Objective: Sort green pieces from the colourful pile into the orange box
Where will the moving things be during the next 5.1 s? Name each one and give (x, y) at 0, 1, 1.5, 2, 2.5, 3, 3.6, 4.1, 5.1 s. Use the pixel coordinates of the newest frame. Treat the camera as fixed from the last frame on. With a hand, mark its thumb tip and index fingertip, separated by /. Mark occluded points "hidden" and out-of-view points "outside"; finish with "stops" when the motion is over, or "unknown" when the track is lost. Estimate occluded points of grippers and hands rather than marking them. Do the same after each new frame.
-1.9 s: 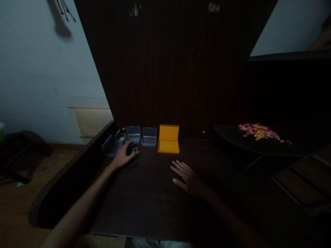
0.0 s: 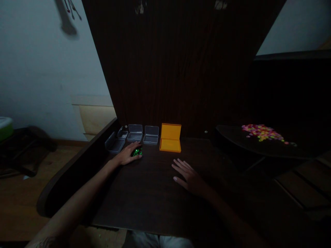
pile of green, blue and yellow pieces: (137, 152) (145, 160) (157, 172) (173, 177) (171, 176) (166, 175) (162, 176) (161, 177) (166, 178)
left hand: (142, 157)/(142, 146) (151, 164)/(151, 153) (163, 179)/(164, 164) (179, 183)/(177, 166) (177, 186)/(178, 165) (158, 159)/(166, 154) (156, 156)/(164, 153) (156, 158)/(164, 154) (168, 185)/(165, 162)

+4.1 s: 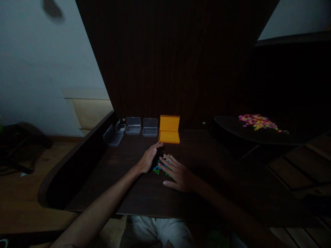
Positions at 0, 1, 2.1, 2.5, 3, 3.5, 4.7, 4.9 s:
orange hinged box: (169, 130) (169, 130) (169, 130) (169, 130) (169, 130) (169, 130) (170, 135) (169, 138)
left hand: (156, 149)/(163, 145) (168, 174)/(164, 153) (153, 140)/(163, 146) (157, 140)/(166, 146) (148, 151)/(153, 150) (149, 149)/(154, 148) (161, 147)/(161, 148) (158, 150)/(160, 150)
right hand: (165, 185)/(158, 165) (169, 175)/(164, 157) (177, 148)/(171, 149) (178, 146)/(172, 146) (177, 148)/(170, 149) (178, 148)/(170, 149) (179, 131)/(178, 133) (178, 133)/(178, 136)

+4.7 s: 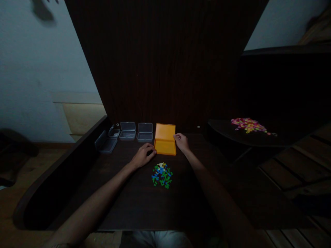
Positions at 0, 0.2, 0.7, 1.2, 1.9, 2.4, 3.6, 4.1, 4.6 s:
left hand: (156, 152)/(156, 154) (154, 156)/(156, 156) (152, 158)/(156, 157) (152, 157)/(156, 152) (149, 158)/(151, 153) (153, 167)/(155, 168) stops
right hand: (174, 135)/(173, 137) (173, 137)/(173, 140) (173, 139)/(172, 142) (172, 137)/(172, 141) (178, 140)/(178, 141) (170, 172)/(169, 173) (173, 171)/(170, 170) (172, 172)/(170, 171) (172, 173)/(169, 172)

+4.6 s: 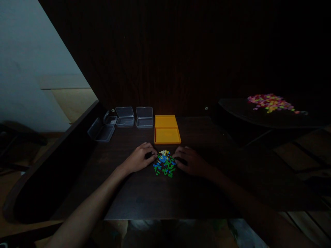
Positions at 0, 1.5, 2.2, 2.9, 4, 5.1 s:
small green piece: hidden hidden hidden (157, 155) (164, 138) hidden
left hand: (156, 156)/(157, 157) (154, 154)/(156, 156) (154, 155)/(155, 156) (156, 155)/(157, 156) (161, 137)/(162, 137) (162, 136)/(165, 133)

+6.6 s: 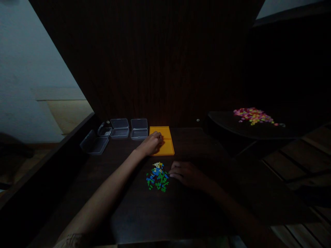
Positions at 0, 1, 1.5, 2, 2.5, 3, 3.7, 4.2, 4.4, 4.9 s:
small green piece: hidden (169, 165) (169, 166) (157, 149) stops
small green piece: hidden hidden hidden (168, 162) (169, 154) (163, 146) (164, 149) stops
small green piece: hidden hidden hidden hidden hidden hidden hidden (169, 165) (167, 163) (168, 145)
right hand: (171, 175)/(169, 177) (171, 167)/(171, 166) (170, 168)/(169, 167) (169, 165)/(167, 163) (169, 156)/(167, 155) (164, 146)/(163, 146) (172, 169)/(171, 172) (174, 167)/(169, 168) (170, 165)/(167, 165) (171, 147)/(167, 145)

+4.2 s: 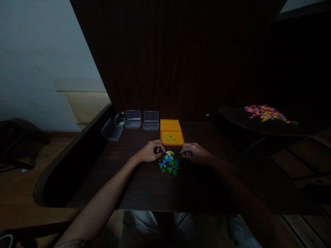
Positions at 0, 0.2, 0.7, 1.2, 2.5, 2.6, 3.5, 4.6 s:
small green piece: (180, 154) (178, 151) (178, 136) stops
small green piece: hidden hidden hidden hidden (164, 155) (164, 155) (165, 157) (165, 144)
left hand: (162, 154)/(166, 154) (163, 156)/(165, 157) (163, 157)/(165, 157) (163, 154)/(165, 155) (162, 157)/(165, 157) (162, 157)/(165, 157) (163, 158)/(165, 158) (164, 145)/(164, 146)
right hand: (184, 156)/(179, 157) (181, 154)/(177, 153) (181, 138)/(177, 137) (181, 163)/(179, 163) (181, 162)/(177, 161) (181, 162)/(177, 161) (180, 163)/(177, 163) (180, 160)/(178, 163)

